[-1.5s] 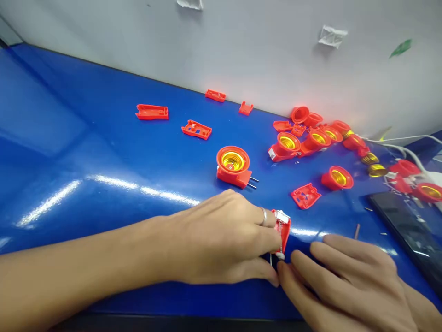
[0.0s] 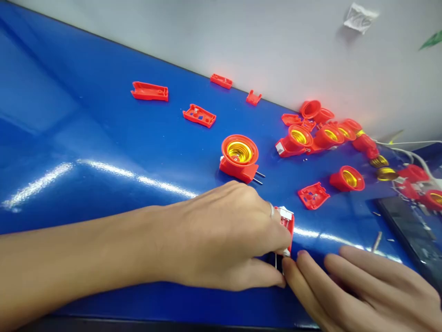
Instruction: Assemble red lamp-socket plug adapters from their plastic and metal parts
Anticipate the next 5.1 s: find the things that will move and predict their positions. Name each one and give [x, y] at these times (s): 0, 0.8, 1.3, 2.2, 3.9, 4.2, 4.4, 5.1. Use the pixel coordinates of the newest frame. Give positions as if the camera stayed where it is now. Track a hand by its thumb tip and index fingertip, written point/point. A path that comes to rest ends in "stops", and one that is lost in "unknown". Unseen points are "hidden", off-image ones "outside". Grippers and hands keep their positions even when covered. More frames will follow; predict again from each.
red plug housing with white switch, wires and metal pins: [285, 230] [283, 226] [284, 227] [280, 224] [280, 210] [281, 212] [289, 211] [305, 196]
left hand: [274, 264]/[266, 260] [272, 268]/[256, 261] [276, 272]/[261, 257] [296, 262]/[254, 271] [295, 253]/[271, 239] [302, 250]/[271, 239] [300, 257]/[282, 238] [299, 226]/[298, 215]
right hand: [295, 271]/[279, 266] [333, 273]/[289, 259] [309, 252]/[294, 254] [304, 268]/[285, 255] unknown

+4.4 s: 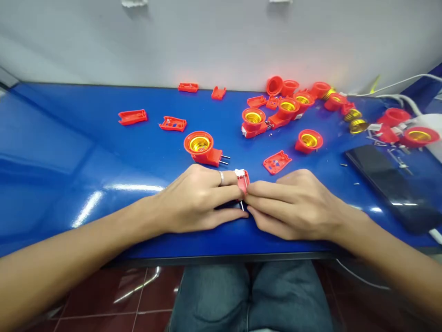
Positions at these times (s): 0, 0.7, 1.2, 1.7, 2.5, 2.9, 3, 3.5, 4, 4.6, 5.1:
red plug housing with white switch, wires and metal pins: [242, 183] [257, 168] [254, 170] [256, 184] [256, 192] [255, 195] [252, 195] [258, 195] [258, 202] stops
small black-handled screwdriver: hidden hidden hidden hidden hidden hidden hidden [283, 193] [277, 188] [275, 187] [274, 184]
left hand: [249, 211]/[240, 202] [252, 192]/[254, 184] [243, 185]/[244, 186] [237, 188]/[238, 195] [225, 187]/[231, 201] [226, 185]/[231, 203] [228, 183]/[232, 199] [241, 186]/[237, 197] [238, 185]/[234, 199] [237, 190]/[231, 198] [239, 187]/[238, 194]
right hand: [254, 206]/[249, 203] [271, 180]/[260, 181] [266, 176]/[259, 179] [262, 189]/[258, 187] [266, 189]/[250, 185] [267, 196]/[256, 198] [265, 200]/[263, 207] [261, 186]/[251, 190] [259, 188]/[268, 197] [258, 187]/[271, 198] [258, 186]/[252, 193]

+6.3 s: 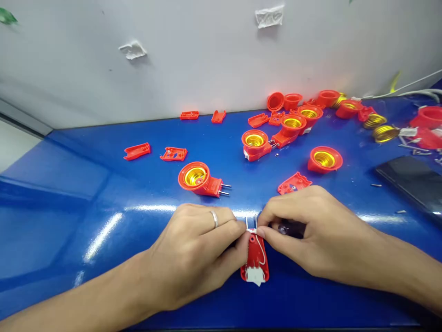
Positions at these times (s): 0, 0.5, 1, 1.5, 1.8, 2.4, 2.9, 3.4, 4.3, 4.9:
red plug housing with white switch, wires and metal pins: [255, 257] [253, 258] [254, 258] [260, 243] [277, 211] [265, 188] [258, 178] [258, 167] [257, 175] [258, 174]
small black-handled screwdriver: [291, 228] [289, 224] hidden hidden hidden hidden hidden hidden [299, 176] [298, 178]
left hand: [248, 232]/[243, 242] [241, 230]/[243, 248] [243, 229]/[241, 247] [258, 215]/[251, 230] [264, 190]/[264, 202] [261, 171]/[266, 174] [253, 181]/[268, 171] [257, 182]/[272, 177] [258, 183]/[273, 183] [261, 184]/[274, 184]
right hand: [271, 228]/[265, 241] [264, 229]/[260, 242] [252, 232]/[262, 231] [263, 221]/[271, 223] [265, 190]/[282, 192] [270, 160]/[289, 181] [278, 172]/[269, 179] [281, 173]/[278, 184] [281, 185]/[283, 194] [281, 184]/[285, 196]

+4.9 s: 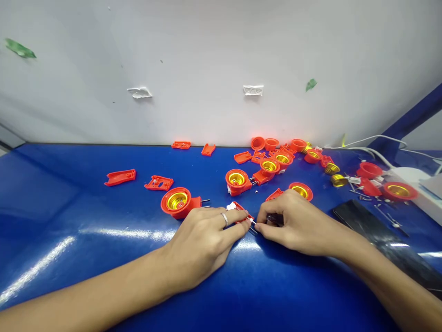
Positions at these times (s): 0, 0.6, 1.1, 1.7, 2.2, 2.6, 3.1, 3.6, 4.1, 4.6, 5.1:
red plug housing with white switch, wires and metal pins: [240, 214] [241, 213] [241, 213] [240, 213] [245, 213] [248, 211] [248, 210] [248, 211] [248, 213] [248, 221] [252, 222]
small black-handled screwdriver: [275, 219] [274, 221] [273, 221] [273, 221] [278, 220] [281, 210] hidden hidden hidden [277, 218] [270, 213]
left hand: [242, 226]/[254, 226] [242, 227]/[254, 227] [241, 225]/[253, 226] [239, 224]/[254, 227] [243, 222]/[253, 228] [243, 222]/[255, 223] [250, 230]/[257, 224] [249, 232]/[257, 223] [249, 239]/[256, 224] [244, 241]/[236, 245] [239, 236]/[232, 249]
right hand: [261, 225]/[264, 237] [262, 226]/[265, 238] [263, 227]/[266, 238] [263, 226]/[267, 238] [263, 227]/[267, 240] [260, 215]/[262, 226] [251, 220]/[263, 227] [251, 219]/[261, 227] [252, 221]/[264, 229] [255, 225]/[241, 216] [248, 230]/[253, 220]

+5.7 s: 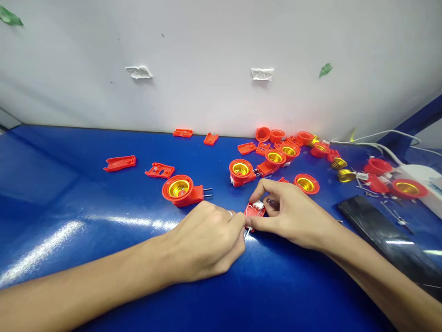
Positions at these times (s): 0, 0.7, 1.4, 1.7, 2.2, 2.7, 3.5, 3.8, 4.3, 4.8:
left hand: [240, 227]/[231, 243] [244, 235]/[236, 237] [240, 230]/[235, 237] [238, 231]/[235, 238] [243, 235]/[233, 242] [241, 231]/[233, 244] [242, 233]/[233, 245] [240, 229]/[235, 242] [240, 239]/[244, 228] [238, 221]/[247, 220]
right hand: [252, 220]/[256, 211] [256, 214]/[261, 209] [253, 213]/[263, 212] [250, 220]/[263, 210] [250, 223]/[261, 212] [251, 221]/[262, 211] [253, 228]/[260, 213] [259, 246]/[243, 205] [256, 225]/[236, 226] [255, 223]/[246, 212]

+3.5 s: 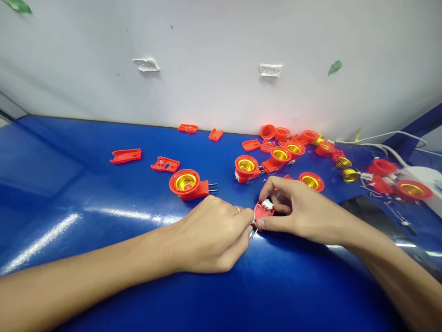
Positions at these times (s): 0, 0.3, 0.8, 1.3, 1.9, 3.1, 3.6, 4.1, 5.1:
red plug housing with white switch, wires and metal pins: [262, 213] [259, 210] [258, 214] [256, 211] [256, 214] [254, 216] [256, 218] [252, 211] [258, 224]
small black-handled screwdriver: [282, 197] hidden hidden hidden hidden [294, 234] [293, 235] [307, 232] hidden
left hand: [246, 227]/[237, 239] [245, 222]/[240, 235] [246, 231]/[251, 221] [243, 214]/[254, 213] [245, 218]/[254, 217] [250, 222]/[258, 217] [251, 225]/[255, 228] [249, 219]/[255, 220] [251, 234]/[248, 245]
right hand: [257, 223]/[265, 208] [263, 240]/[248, 200] [261, 219]/[242, 219] [261, 217]/[252, 206] [268, 215]/[259, 214] [267, 219]/[256, 217] [270, 217]/[259, 222] [271, 215]/[273, 216] [277, 216]/[269, 224]

